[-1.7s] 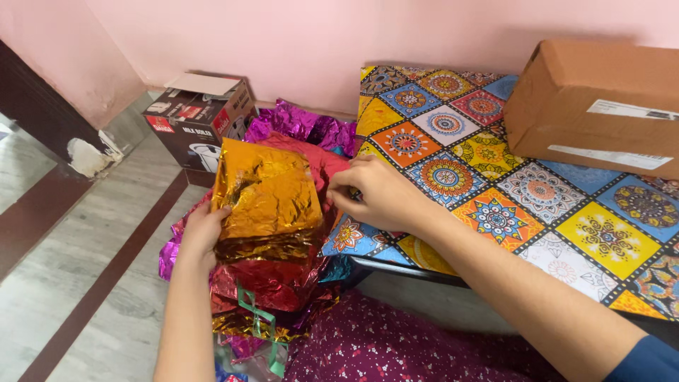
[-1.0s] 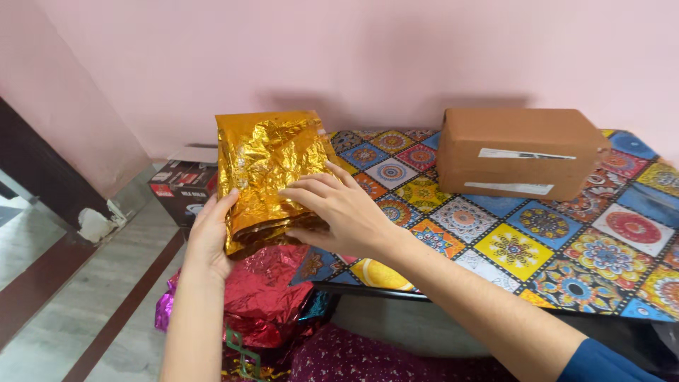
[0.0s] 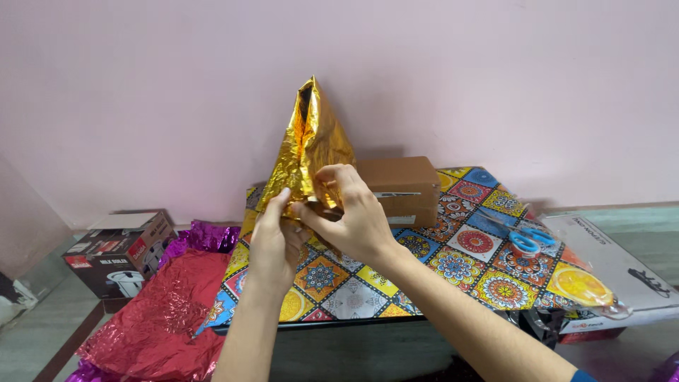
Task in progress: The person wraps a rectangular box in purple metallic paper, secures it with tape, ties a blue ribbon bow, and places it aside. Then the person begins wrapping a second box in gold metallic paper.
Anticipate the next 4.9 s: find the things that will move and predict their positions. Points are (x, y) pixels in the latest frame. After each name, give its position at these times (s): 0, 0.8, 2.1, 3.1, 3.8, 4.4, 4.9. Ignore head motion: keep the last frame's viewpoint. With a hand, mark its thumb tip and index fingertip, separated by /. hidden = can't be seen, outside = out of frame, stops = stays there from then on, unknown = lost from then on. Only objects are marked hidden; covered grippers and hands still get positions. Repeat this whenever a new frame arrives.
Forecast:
gold metallic wrapping paper: (308, 154) (360, 154) (386, 262) (380, 248) (378, 250) (378, 253) (388, 250)
brown cardboard box: (395, 191) (395, 191) (385, 193) (325, 183) stops
left hand: (284, 192)/(299, 184) (206, 140)/(200, 158) (401, 319)/(390, 264) (380, 265)/(381, 261) (375, 267)/(373, 264) (411, 285)/(418, 265) (422, 302)/(403, 291)
right hand: (297, 208)/(318, 177) (510, 96)/(507, 101) (418, 212)/(425, 193) (430, 275)/(410, 249) (458, 277)/(427, 254) (421, 258)/(417, 253) (416, 212)/(414, 203)

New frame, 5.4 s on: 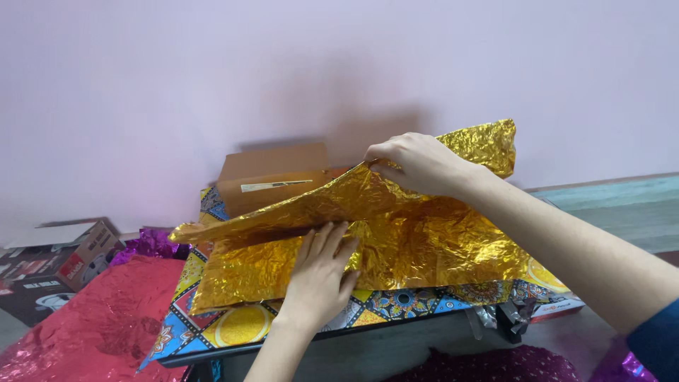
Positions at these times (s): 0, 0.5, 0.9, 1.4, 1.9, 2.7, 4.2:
gold metallic wrapping paper: (361, 228) (356, 203) (351, 202) (353, 208) (369, 230) (350, 162) (353, 174)
left hand: (356, 271)/(354, 237) (359, 276)/(351, 250) (352, 282)/(350, 256) (354, 260)/(349, 256) (389, 277)/(370, 246) (367, 242)/(352, 226) (212, 178)/(208, 148)
right hand: (376, 170)/(372, 163) (375, 119)/(374, 116) (373, 131)/(372, 108) (379, 256)/(373, 222) (391, 168)/(389, 162) (348, 72)/(372, 39) (324, 153)/(325, 124)

